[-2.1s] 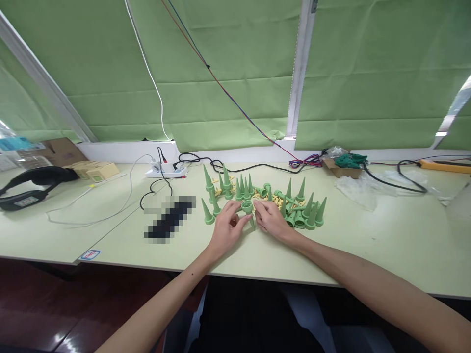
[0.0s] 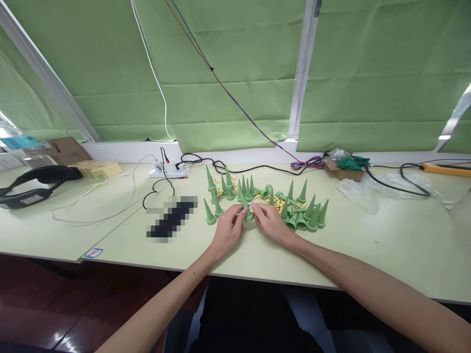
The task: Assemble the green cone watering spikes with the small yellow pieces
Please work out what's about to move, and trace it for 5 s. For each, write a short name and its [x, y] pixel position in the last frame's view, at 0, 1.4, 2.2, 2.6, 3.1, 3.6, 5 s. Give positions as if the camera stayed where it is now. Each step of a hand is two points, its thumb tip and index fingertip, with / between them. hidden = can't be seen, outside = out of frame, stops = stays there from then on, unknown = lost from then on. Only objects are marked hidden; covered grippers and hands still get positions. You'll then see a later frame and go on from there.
left hand: [247, 211]/[248, 217] [247, 211]/[244, 222] [250, 220]/[252, 219] [251, 217]/[245, 225] [249, 212]/[246, 221] [245, 206]/[246, 224] [245, 209]/[239, 205]
right hand: [251, 203]/[259, 220] [249, 211]/[258, 222] [253, 212]/[262, 221] [252, 209]/[260, 223] [250, 211]/[258, 222] [242, 221]/[256, 227] [261, 216]/[257, 206]

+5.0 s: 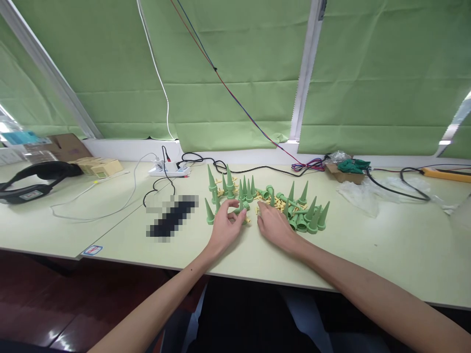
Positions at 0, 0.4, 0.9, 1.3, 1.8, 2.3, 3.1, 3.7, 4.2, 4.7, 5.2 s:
left hand: [246, 210]/[240, 205] [237, 216]/[231, 210] [236, 216]/[232, 212] [236, 216]/[234, 211] [242, 218]/[243, 208] [246, 214]/[240, 216] [246, 211]/[239, 215] [250, 217]/[249, 215] stops
right hand: [261, 216]/[257, 207] [268, 223]/[258, 208] [268, 220]/[260, 212] [267, 216]/[260, 215] [257, 211]/[249, 211] [257, 207]/[251, 207] [254, 208]/[251, 210] [253, 210]/[252, 213] [253, 209]/[252, 218] [252, 209]/[257, 219] [252, 209]/[252, 215]

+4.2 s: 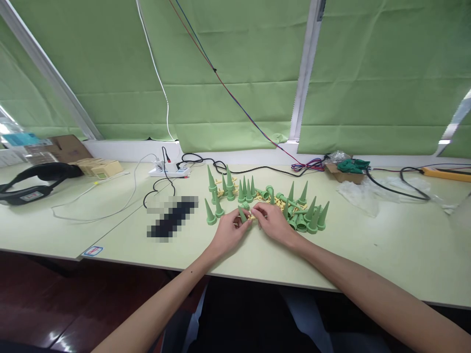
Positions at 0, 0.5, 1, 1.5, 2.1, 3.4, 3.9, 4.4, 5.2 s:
right hand: [253, 209]/[252, 218] [252, 210]/[257, 220] [252, 210]/[252, 216] [252, 208]/[259, 221] [252, 208]/[260, 223] [252, 209]/[258, 222] [253, 211]/[259, 222] [252, 211]/[256, 219] [254, 209]/[262, 224]

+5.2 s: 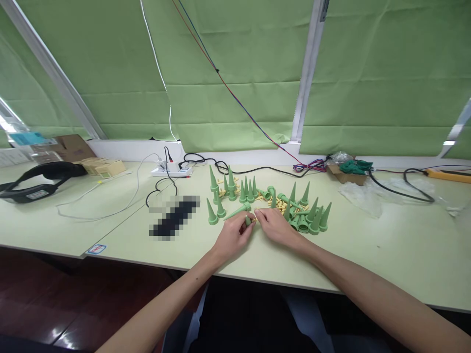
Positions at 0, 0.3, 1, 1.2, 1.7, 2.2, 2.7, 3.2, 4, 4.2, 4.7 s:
green cone watering spike: [247, 221] [247, 220] [209, 173] [208, 180] [212, 192] hidden hidden hidden hidden hidden hidden
green cone watering spike: [212, 213] [212, 213] [212, 213] [212, 213] [212, 213] [212, 213] [212, 213] [213, 220] [243, 213] stops
small yellow piece: [252, 220] [253, 219] [218, 174] [217, 182] hidden hidden hidden hidden hidden hidden hidden
left hand: [253, 223]/[256, 223] [253, 223]/[256, 221] [218, 173]/[214, 173] [216, 183]/[211, 181] [220, 198]/[214, 197] [222, 202]/[220, 200] [206, 197]/[210, 207] [219, 221]/[213, 226] [248, 215]/[242, 220] [247, 214]/[243, 217] [247, 213]/[242, 214]
right hand: [255, 209]/[264, 224] [255, 208]/[265, 223] [253, 210]/[265, 225] [253, 210]/[264, 225] [252, 211]/[264, 227] [252, 211]/[263, 228] [251, 212]/[262, 228] [251, 213]/[263, 228] [252, 217]/[257, 229] [252, 219]/[256, 228] [257, 217]/[255, 217]

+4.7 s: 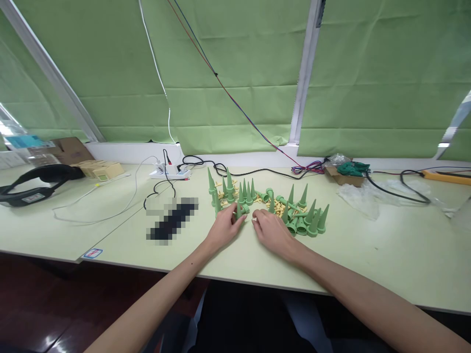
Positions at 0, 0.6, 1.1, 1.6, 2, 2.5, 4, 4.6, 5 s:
right hand: [255, 220]/[253, 220] [260, 213]/[254, 212] [256, 219]/[252, 218] [253, 214]/[249, 218] [252, 209]/[249, 211] [252, 208]/[248, 207] [246, 210]/[245, 211] [248, 208]/[253, 219] [244, 208]/[250, 219]

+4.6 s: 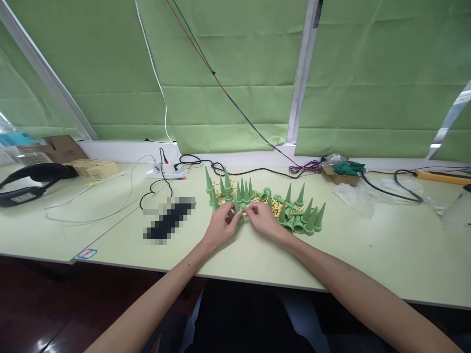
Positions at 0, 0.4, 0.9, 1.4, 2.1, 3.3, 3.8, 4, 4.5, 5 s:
green cone watering spike: [237, 210] [237, 210] [241, 209] [241, 215] [243, 208] [242, 206] [244, 203] [240, 206] [243, 214] [244, 212]
left hand: [241, 212]/[236, 217] [242, 213]/[238, 217] [241, 214]/[241, 206] [239, 208]/[237, 219] [243, 213]/[241, 214] [242, 213]/[242, 210] [239, 208]/[239, 213] [235, 205]/[239, 222] [241, 210]/[239, 218] [244, 215]/[243, 203]

